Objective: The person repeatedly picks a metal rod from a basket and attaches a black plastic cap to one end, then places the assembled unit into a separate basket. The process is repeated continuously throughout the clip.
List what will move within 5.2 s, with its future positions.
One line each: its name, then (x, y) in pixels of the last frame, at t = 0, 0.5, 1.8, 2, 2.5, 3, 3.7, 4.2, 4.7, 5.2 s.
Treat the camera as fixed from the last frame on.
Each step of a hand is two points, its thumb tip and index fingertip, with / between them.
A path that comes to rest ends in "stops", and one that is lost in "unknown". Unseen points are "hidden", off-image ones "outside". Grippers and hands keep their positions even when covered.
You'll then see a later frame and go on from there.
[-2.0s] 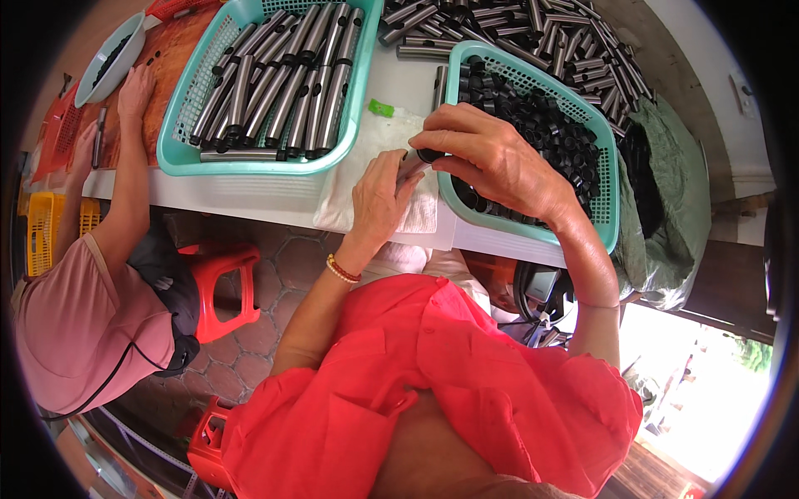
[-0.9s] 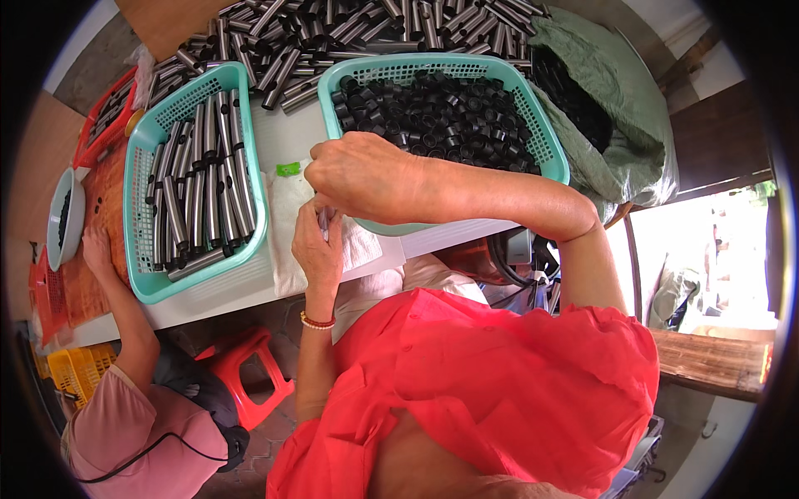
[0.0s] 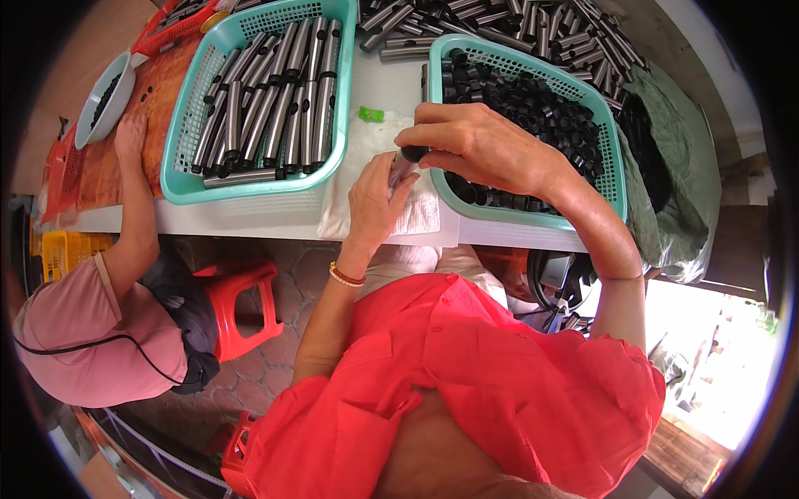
steel tube with black end cap: (402, 167) (413, 211) (460, 246) (467, 245) (466, 212) (452, 176) (383, 121) (367, 142) (364, 151) (373, 153)
left hand: (413, 177)/(398, 161) (419, 244)/(421, 221) (482, 261)/(476, 229) (482, 250)/(470, 226) (489, 195)/(482, 220) (458, 156)/(469, 161) (429, 137)/(404, 114) (399, 151)/(379, 138) (388, 143)/(356, 132) (380, 148)/(375, 128)
right hand: (432, 162)/(411, 140) (457, 218)/(431, 182) (451, 214)/(430, 216) (460, 207)/(438, 212) (585, 142)/(516, 142) (555, 154)/(507, 163) (544, 184)/(519, 174) (525, 191)/(511, 180) (511, 196)/(502, 188) (463, 223)/(470, 194)

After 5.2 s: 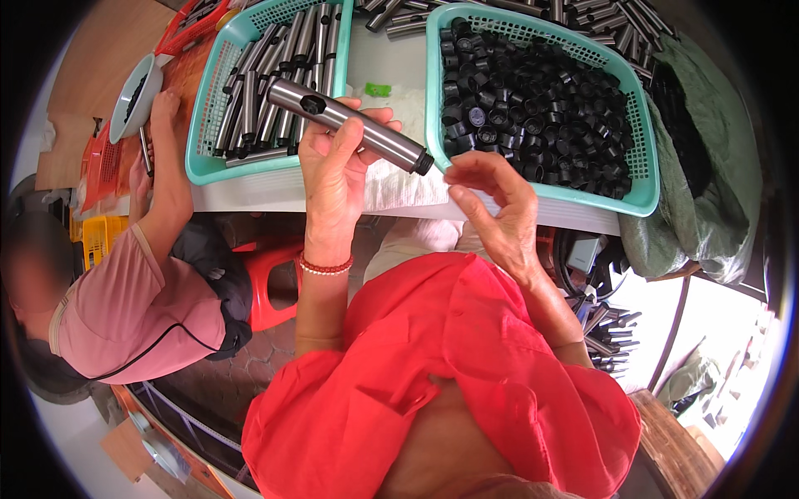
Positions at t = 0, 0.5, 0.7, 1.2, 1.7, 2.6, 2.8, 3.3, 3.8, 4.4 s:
steel tube with black end cap: (351, 126) (353, 139) (362, 136) (373, 133) (384, 134) (381, 140) (377, 135) (390, 135) (414, 154) (432, 168)
left hand: (354, 121)/(353, 102) (350, 150)/(365, 102) (359, 146)/(381, 102) (375, 144)/(388, 101) (381, 148)/(392, 94) (417, 155)/(419, 121) (415, 147)/(414, 118) (409, 139)/(417, 120) (454, 163)/(444, 129) (478, 182)/(464, 143)
right hand: (453, 192)/(461, 162) (428, 191)/(447, 161) (433, 189)/(454, 167) (438, 191)/(466, 163) (441, 205)/(468, 173) (490, 150)/(478, 151) (484, 139)/(475, 142) (482, 140)/(475, 142) (520, 126)/(501, 144) (540, 132)/(518, 159)

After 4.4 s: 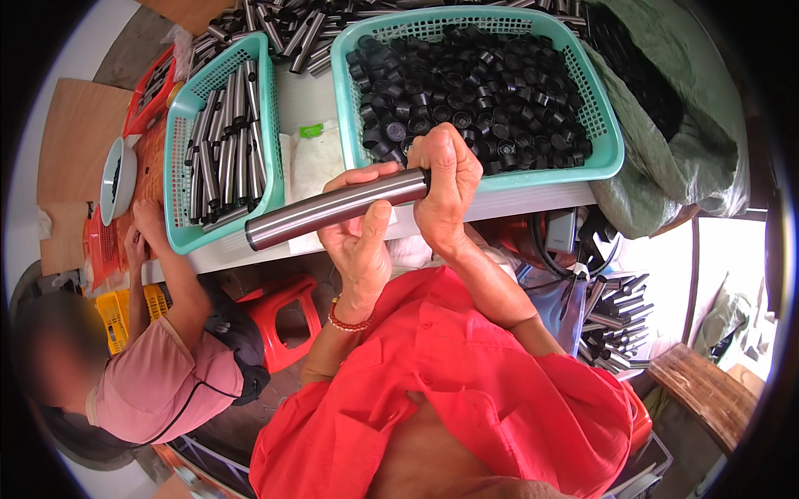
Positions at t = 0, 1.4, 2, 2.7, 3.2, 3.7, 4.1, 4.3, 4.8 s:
steel tube with black end cap: (338, 205) (319, 206) (325, 210) (242, 140) (325, 148) (261, 168) (268, 173) (269, 176) (325, 164)
left hand: (384, 205)/(366, 170) (348, 212)/(343, 177) (355, 218)/(350, 182) (294, 126)/(277, 109) (342, 162)/(332, 160) (275, 166)/(288, 149) (270, 180)/(298, 154) (274, 185)/(303, 157) (344, 202)/(345, 177)
right hand: (438, 133)/(429, 166) (407, 131)/(406, 175) (412, 146)/(410, 181) (440, 112)/(434, 108) (447, 132)/(447, 125) (443, 134)/(441, 130) (438, 138)/(438, 135) (438, 140)/(437, 135) (415, 138)/(413, 132)

